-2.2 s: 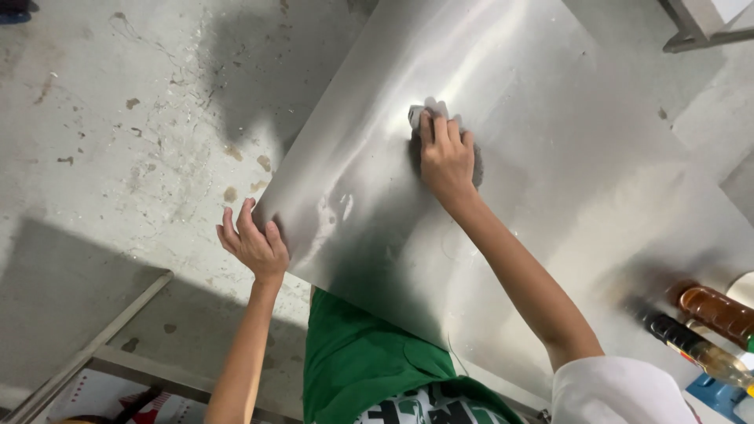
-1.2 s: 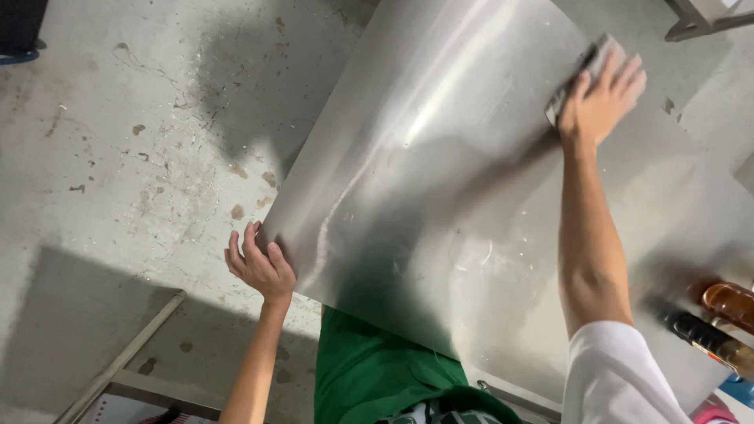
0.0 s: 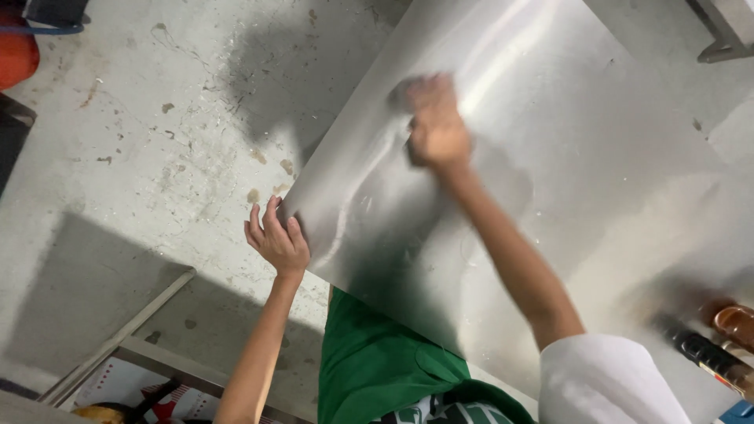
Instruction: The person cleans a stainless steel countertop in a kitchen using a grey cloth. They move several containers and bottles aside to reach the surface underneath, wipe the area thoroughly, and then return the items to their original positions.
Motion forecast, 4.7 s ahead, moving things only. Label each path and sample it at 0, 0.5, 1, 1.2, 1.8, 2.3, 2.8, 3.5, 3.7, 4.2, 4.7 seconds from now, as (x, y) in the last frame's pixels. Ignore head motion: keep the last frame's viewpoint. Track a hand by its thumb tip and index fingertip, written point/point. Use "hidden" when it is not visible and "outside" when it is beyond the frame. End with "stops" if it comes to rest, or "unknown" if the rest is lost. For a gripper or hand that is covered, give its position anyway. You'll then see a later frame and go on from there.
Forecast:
grey cleaning cloth: (426, 115) (387, 129) (468, 3) (346, 140) (436, 46) (384, 146) (379, 144) (419, 84) (361, 181) (437, 58) (654, 145)
right hand: (417, 113)/(419, 90) (369, 147)/(359, 108) (431, 10)/outside (323, 146)/(317, 114) (420, 51)/(417, 6) (367, 156)/(349, 128) (360, 153)/(351, 123) (392, 84)/(390, 43) (340, 193)/(324, 168) (415, 61)/(417, 15) (645, 146)/(677, 117)

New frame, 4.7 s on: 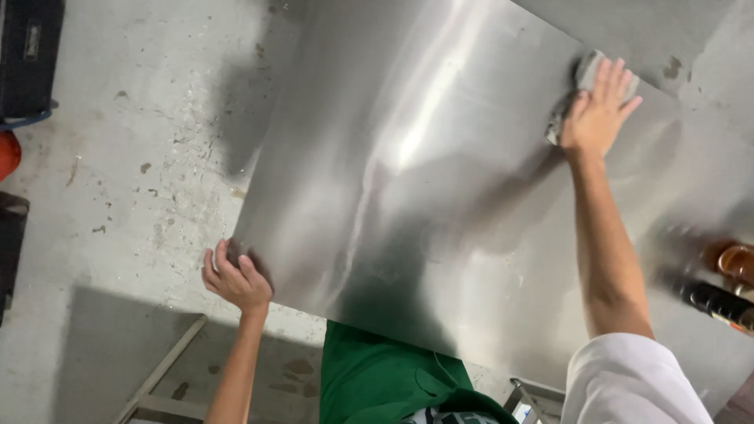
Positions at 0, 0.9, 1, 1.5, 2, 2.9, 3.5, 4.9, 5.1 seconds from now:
grey cleaning cloth: (591, 94) (475, 129) (464, 136) (563, 166) (659, 160) (601, 237) (495, 244) (406, 290) (434, 307)
left hand: (242, 256)/(226, 242) (252, 258)/(228, 239) (252, 260)/(227, 240) (338, 231)/(328, 207) (491, 257)/(487, 226) (466, 294)/(457, 263) (376, 353)/(366, 319) (371, 377)/(366, 337) (386, 374)/(380, 337)
right hand: (583, 97)/(606, 60) (452, 130)/(474, 97) (440, 140)/(454, 108) (549, 163)/(572, 137) (655, 157)/(676, 134) (576, 232)/(595, 210) (474, 240)/(496, 220) (381, 296)/(400, 268) (417, 317)/(423, 294)

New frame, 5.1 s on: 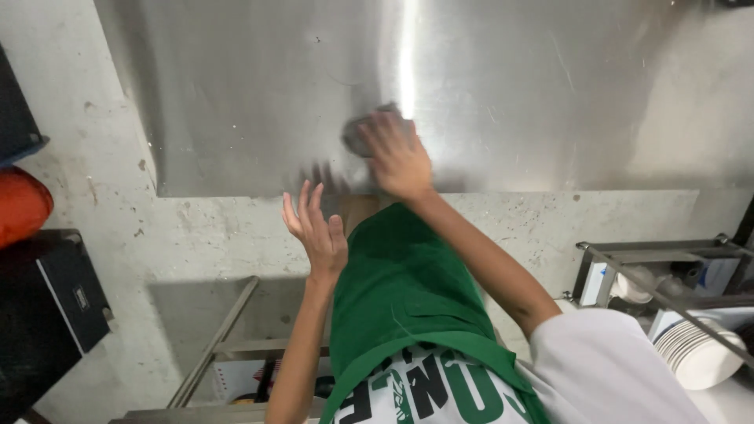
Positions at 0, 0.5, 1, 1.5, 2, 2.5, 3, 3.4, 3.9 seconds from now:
grey cleaning cloth: (381, 138) (654, 71) (382, 73) outside (267, 129) (291, 193) (410, 140) (236, 152) (154, 183)
left hand: (335, 214)/(323, 184) (379, 187)/(365, 161) (368, 198)/(351, 175) (331, 222)/(317, 198) (300, 250)/(287, 225) (289, 275)/(272, 247) (271, 269)/(259, 241) (250, 278)/(246, 252) (235, 298)/(233, 275)
right hand: (369, 158)/(360, 126) (656, 56)/(696, 36) (359, 88)/(361, 44) outside (252, 141)/(234, 106) (291, 196)/(277, 175) (387, 167)/(389, 117) (217, 173)/(200, 130) (118, 207)/(155, 188)

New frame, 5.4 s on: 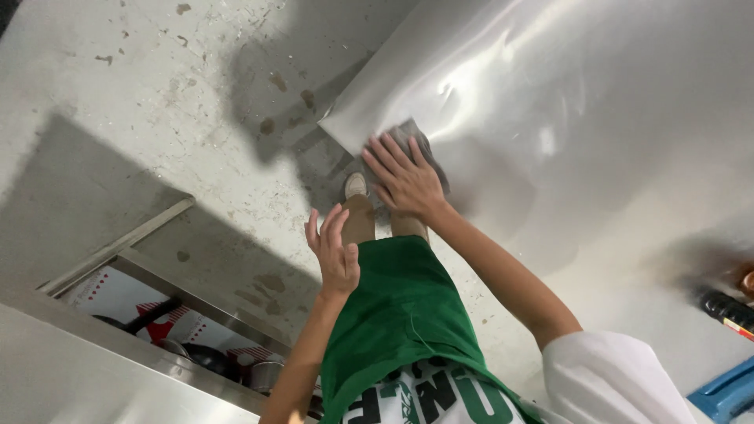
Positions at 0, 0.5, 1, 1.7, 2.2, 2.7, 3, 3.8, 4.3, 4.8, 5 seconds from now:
grey cleaning cloth: (404, 161) (373, 131) (484, 215) (428, 131) (570, 238) (523, 176) (537, 224) (558, 173) (558, 231) (618, 129) (560, 117)
left hand: (351, 245)/(347, 210) (345, 258)/(336, 222) (358, 245)/(357, 211) (390, 235)/(382, 198) (452, 240)/(453, 202) (463, 228)/(459, 192) (453, 192)/(441, 159) (464, 193)/(454, 163) (465, 193)/(455, 161) (464, 193)/(458, 167) (457, 196)/(452, 171)
right hand: (373, 185)/(361, 153) (347, 152)/(335, 116) (457, 216)/(466, 187) (399, 129)/(416, 92) (563, 218)/(601, 213) (505, 163)/(519, 139) (527, 214)/(522, 191) (548, 155)/(548, 133) (553, 222)/(544, 202) (618, 113)/(651, 86) (548, 103)/(574, 73)

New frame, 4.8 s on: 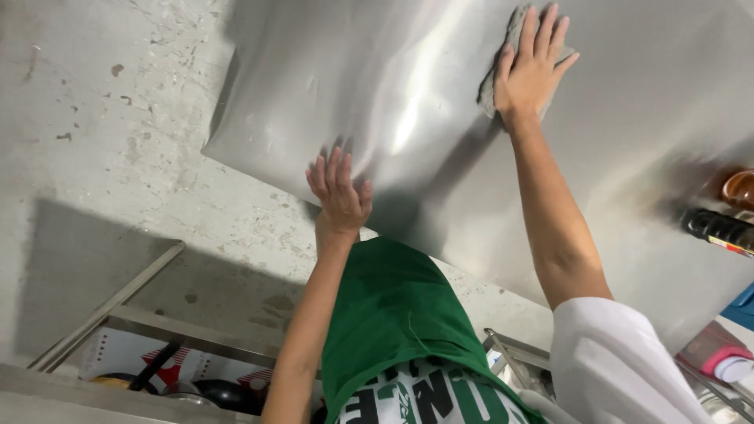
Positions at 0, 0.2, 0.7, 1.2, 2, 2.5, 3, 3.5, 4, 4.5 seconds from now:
grey cleaning cloth: (516, 65) (446, 72) (413, 189) (421, 142) (446, 135) (316, 107) (429, 216) (501, 220) (400, 154) (603, 246)
left hand: (367, 179)/(349, 155) (363, 184)/(346, 161) (355, 227)/(334, 204) (363, 179)/(339, 150) (362, 186)/(338, 154) (296, 226)/(266, 197) (316, 252)/(282, 211) (347, 249)/(338, 210) (389, 259)/(381, 221) (497, 248)/(496, 207)
right hand: (510, 49)/(532, 10) (428, 61)/(442, 22) (399, 180)/(379, 168) (412, 126)/(399, 110) (428, 129)/(419, 105) (280, 109)/(285, 66) (398, 218)/(410, 188) (492, 198)/(532, 195) (360, 157)/(378, 127) (599, 238)/(632, 225)

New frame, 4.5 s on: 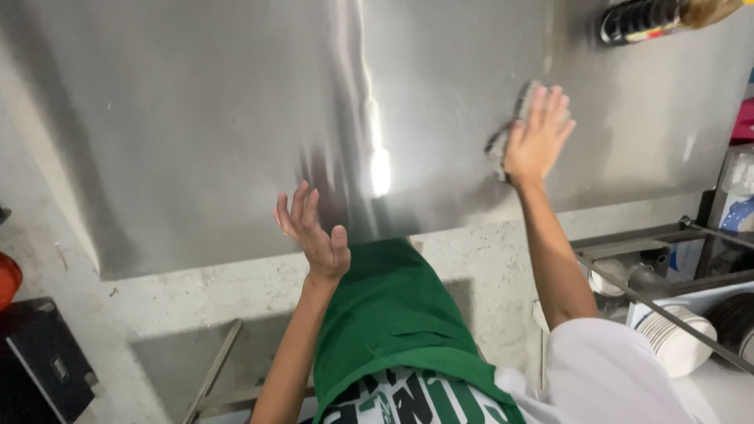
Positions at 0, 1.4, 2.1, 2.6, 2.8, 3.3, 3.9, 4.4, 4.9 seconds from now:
grey cleaning cloth: (524, 130) (526, 95) (85, 85) (159, 9) outside (410, 66) (264, 198) (269, 164) (471, 34)
left hand: (340, 225)/(316, 188) (263, 215)/(247, 185) (148, 236)/(127, 213) (180, 222)/(162, 198) (227, 202)/(209, 173) (264, 214)/(251, 183) (228, 262)/(211, 232) (292, 262)/(274, 228) (318, 244)/(304, 211)
right hand: (516, 123)/(537, 88) (523, 72)/(565, 63) (55, 105)/(34, 52) (156, 25)/outside outside (397, 68)/(416, 29) (274, 179)/(257, 175) (254, 202)/(232, 165) (443, 24)/outside

